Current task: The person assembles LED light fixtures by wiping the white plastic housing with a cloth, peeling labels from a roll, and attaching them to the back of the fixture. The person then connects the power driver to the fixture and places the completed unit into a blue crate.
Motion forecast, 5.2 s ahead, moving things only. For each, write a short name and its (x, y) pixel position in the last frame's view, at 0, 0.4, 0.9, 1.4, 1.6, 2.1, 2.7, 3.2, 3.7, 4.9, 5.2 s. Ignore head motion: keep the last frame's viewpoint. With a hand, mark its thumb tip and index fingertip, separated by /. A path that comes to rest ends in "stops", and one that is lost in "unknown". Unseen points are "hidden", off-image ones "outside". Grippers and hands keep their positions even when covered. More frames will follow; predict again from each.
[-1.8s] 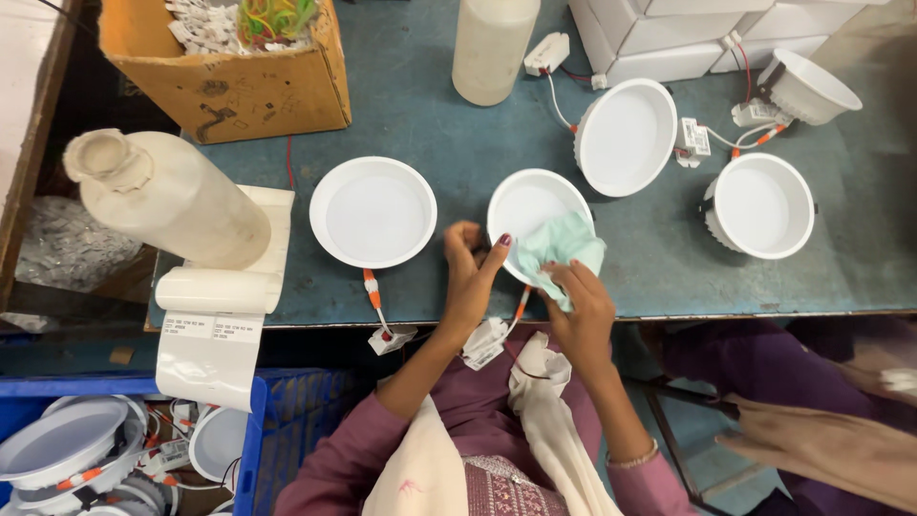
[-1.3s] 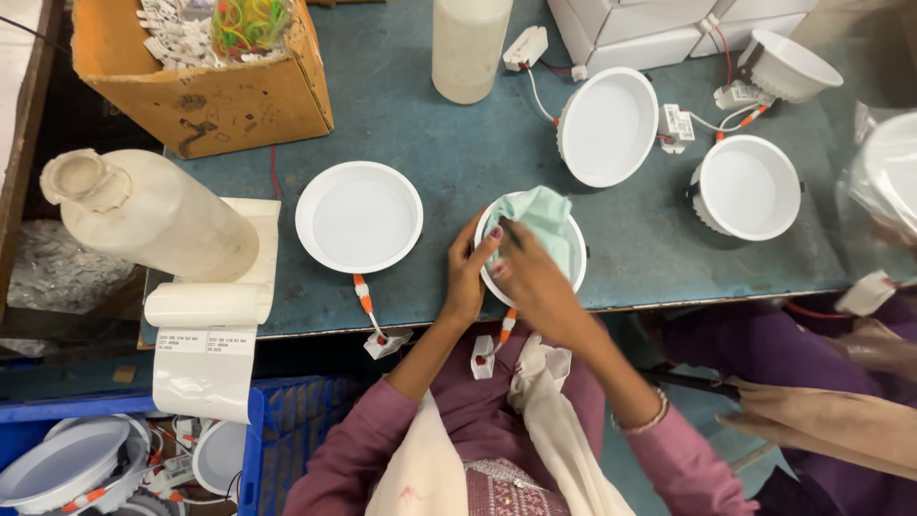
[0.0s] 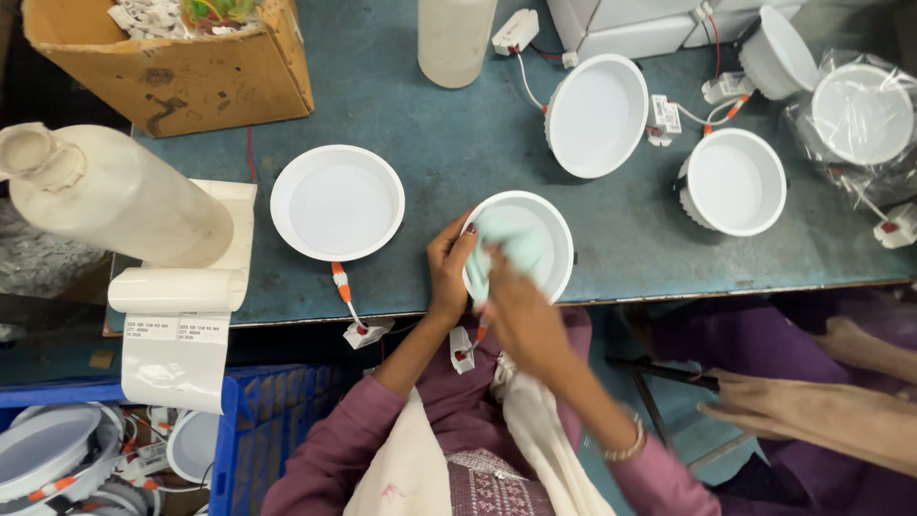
round white LED light fixture: (517, 248) (514, 256) (521, 261) (515, 263) (520, 263) (528, 278) (536, 268) (522, 265) (513, 272) (517, 267) (481, 287)
mint green cloth: (504, 249) (542, 222) (568, 269) (554, 238) (529, 297) (522, 200) (491, 235) (477, 303) (546, 217) (519, 313) (655, 343)
left hand: (473, 232)/(484, 212) (478, 233)/(490, 215) (480, 230)/(497, 215) (479, 232)/(495, 216) (478, 237)/(497, 224) (466, 232)/(482, 242) (455, 228)/(486, 236) (480, 243)/(504, 218) (480, 248)/(504, 222) (477, 262)/(484, 220) (430, 276)/(438, 218)
right hand: (490, 300)/(489, 254) (521, 266)/(526, 227) (569, 315)/(554, 292) (563, 297)/(552, 261) (517, 346)/(505, 311) (479, 256)/(485, 222) (478, 292)/(469, 251) (478, 314)/(487, 318) (557, 267)/(527, 239) (526, 346)/(531, 322) (687, 346)/(677, 326)

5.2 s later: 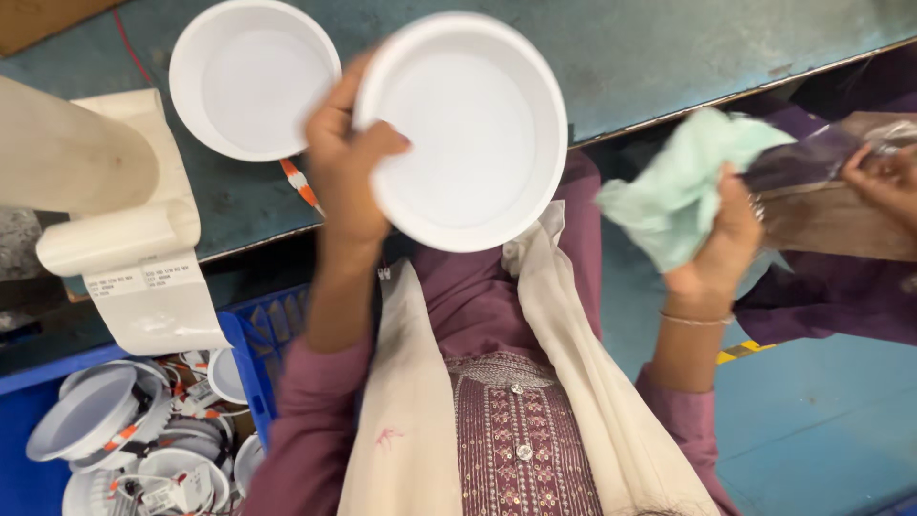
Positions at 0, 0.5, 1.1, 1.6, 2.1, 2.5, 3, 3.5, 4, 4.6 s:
round white LED light fixture: (461, 132) (452, 12) outside outside outside stops
round white LED light fixture: (255, 80) (255, 80) (255, 80) (255, 80) (289, 64) (385, 93) (440, 107) (449, 100) (445, 105) (452, 108)
mint green cloth: (685, 183) (747, 207) (737, 215) (703, 202) (449, 19) (427, 110) (451, 53) (405, 138) (501, 36) (439, 161)
right hand: (725, 179)/(713, 157) (797, 191)/(764, 168) (786, 205)/(761, 174) (775, 198)/(737, 152) (483, 57)/(478, 20) (412, 174)/(400, 125) (430, 121)/(436, 61) (410, 183)/(398, 153) (505, 100)/(497, 66) (442, 205)/(425, 164)

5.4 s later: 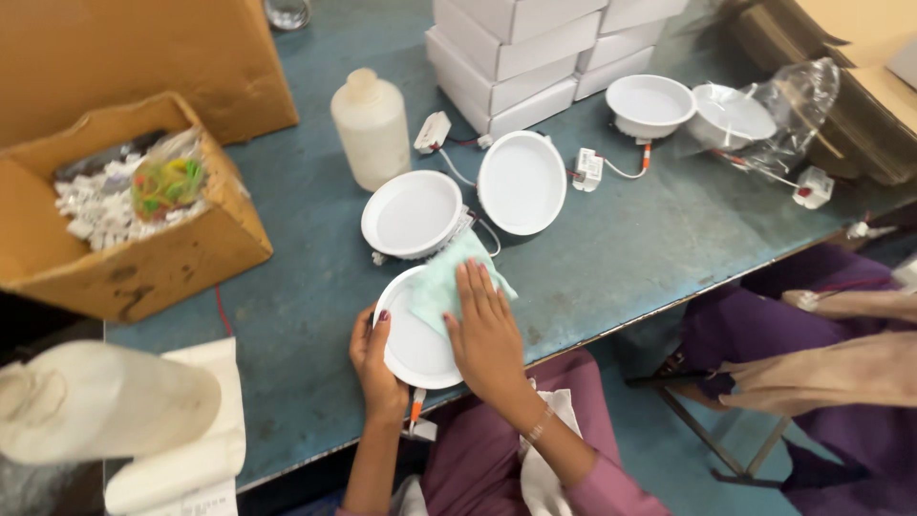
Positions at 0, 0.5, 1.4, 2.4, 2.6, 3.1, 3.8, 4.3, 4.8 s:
round white LED light fixture: (427, 327) (432, 329) (435, 315) (443, 329) (449, 324) (439, 333) (454, 330) (458, 333) (463, 330)
mint green cloth: (454, 280) (401, 292) (406, 313) (442, 368) (395, 344) (413, 290) (464, 289) (495, 323) (418, 285)
left hand: (384, 317)/(389, 305) (359, 322)/(379, 302) (378, 312)/(389, 298) (376, 316)/(402, 302) (345, 323)/(393, 300) (337, 328)/(389, 300) (411, 332)/(410, 299) (415, 337)/(412, 303) (393, 320)/(410, 301)
right hand: (445, 313)/(462, 264) (394, 335)/(389, 280) (403, 370)/(399, 334) (447, 415)/(426, 380) (398, 399)/(367, 364) (385, 339)/(397, 278) (486, 343)/(463, 308) (498, 362)/(483, 337) (403, 356)/(422, 285)

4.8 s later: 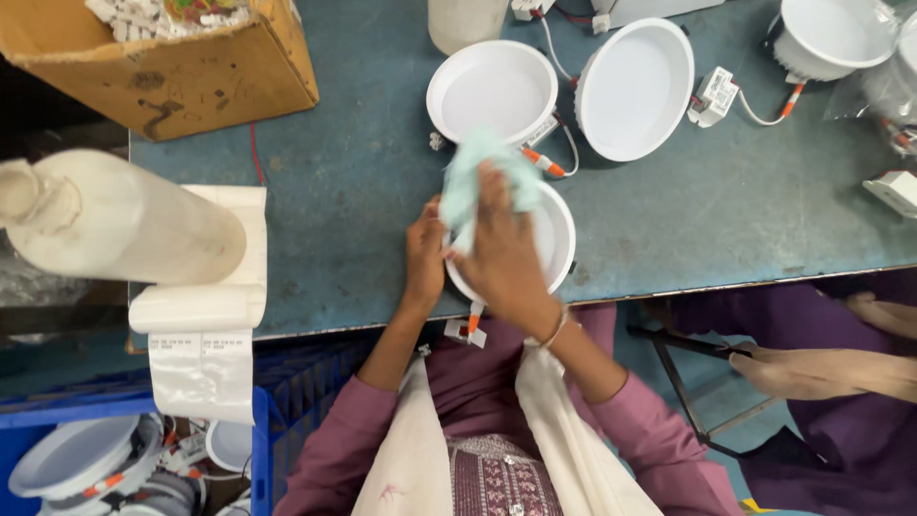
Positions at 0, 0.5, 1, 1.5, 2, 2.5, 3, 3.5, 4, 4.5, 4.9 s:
round white LED light fixture: (513, 244) (527, 245) (556, 247) (509, 278) (496, 248) (491, 228) (494, 263) (487, 262) stops
mint green cloth: (484, 179) (517, 296) (631, 269) (556, 336) (574, 304) (552, 201) (567, 280) (468, 300) hidden hidden hidden
roll of white labels: (198, 330) (198, 330) (198, 330) (198, 330) (198, 330) (198, 330) (198, 330) (198, 330) (198, 330) (198, 330) (211, 305)
left hand: (442, 209)/(464, 194) (473, 216)/(482, 197) (510, 358)/(508, 333) (529, 205)/(533, 193) (466, 187)/(473, 179) (484, 244)/(447, 198) (464, 222)/(458, 208) (439, 281)/(461, 276) unknown
right hand: (445, 252)/(488, 180) (507, 317)/(513, 294) (622, 269)/(608, 242) (554, 316)/(547, 298) (573, 298)/(572, 286) (547, 174)/(540, 173) (580, 262)/(578, 247) (458, 368)/(460, 304) (467, 361)/(445, 331) (486, 309)/(476, 307) (282, 386)/(274, 379)

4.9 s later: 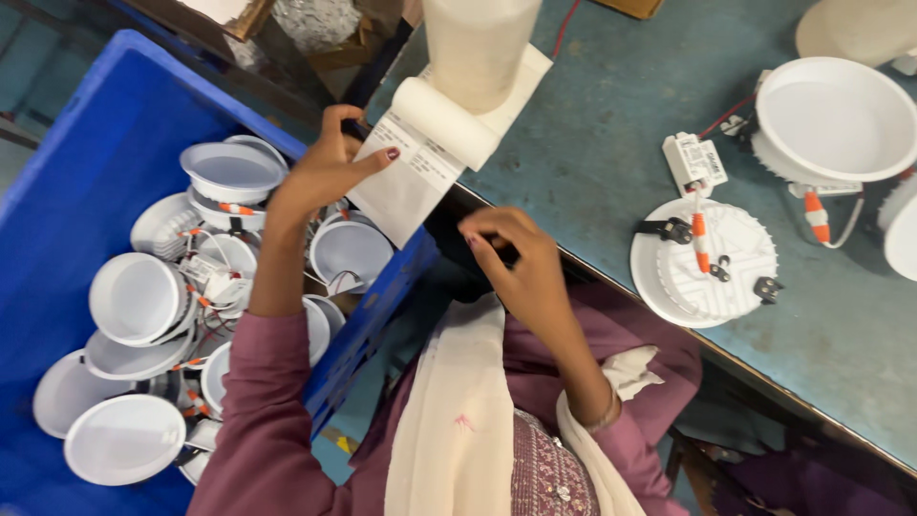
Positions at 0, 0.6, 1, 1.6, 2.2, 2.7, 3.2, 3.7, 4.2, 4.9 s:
round white LED light fixture: (705, 262) (705, 262) (705, 262) (705, 262) (705, 262) (705, 262) (705, 262) (705, 262) (697, 272) (678, 282)
small white printed label: (431, 168) (431, 168) (427, 162) (429, 159) (548, 186) (675, 319) (717, 338) (699, 341) (766, 265) (750, 305)
left hand: (393, 151)/(355, 112) (401, 167)/(409, 163) (404, 166)/(411, 162) (400, 164)/(410, 158) (389, 146)/(380, 138) (655, 339)/(674, 332) (694, 361)/(696, 355) (675, 346)/(680, 341) (689, 276)/(684, 258) (722, 271)/(726, 264)
right hand: (477, 240)/(473, 231) (439, 186)/(438, 170) (415, 174)/(426, 161) (420, 158)/(428, 161) (576, 183)/(566, 185) (684, 334)/(704, 332) (699, 363)/(724, 361) (730, 362)/(736, 359) (805, 284)/(801, 278) (785, 318)/(780, 312)

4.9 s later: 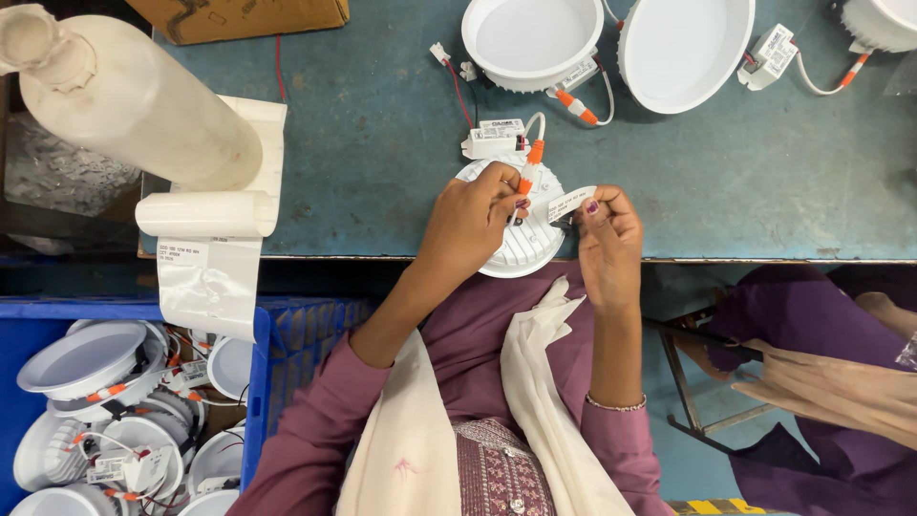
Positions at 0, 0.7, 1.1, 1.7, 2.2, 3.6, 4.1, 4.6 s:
small white printed label: (570, 204) (538, 239) (521, 233) (515, 230) (516, 228) hidden hidden hidden
left hand: (518, 195)/(517, 187) (485, 229)/(488, 213) (493, 240)/(489, 233) (489, 235)/(482, 231) (489, 234)/(484, 230) (506, 229)/(500, 223) (509, 232)/(503, 225) (517, 246)/(509, 237)
right hand: (591, 203)/(586, 199) (561, 249)/(559, 248) (546, 248)/(543, 244) (539, 240)/(539, 235) (540, 240)/(539, 235) (524, 233)/(531, 226) stops

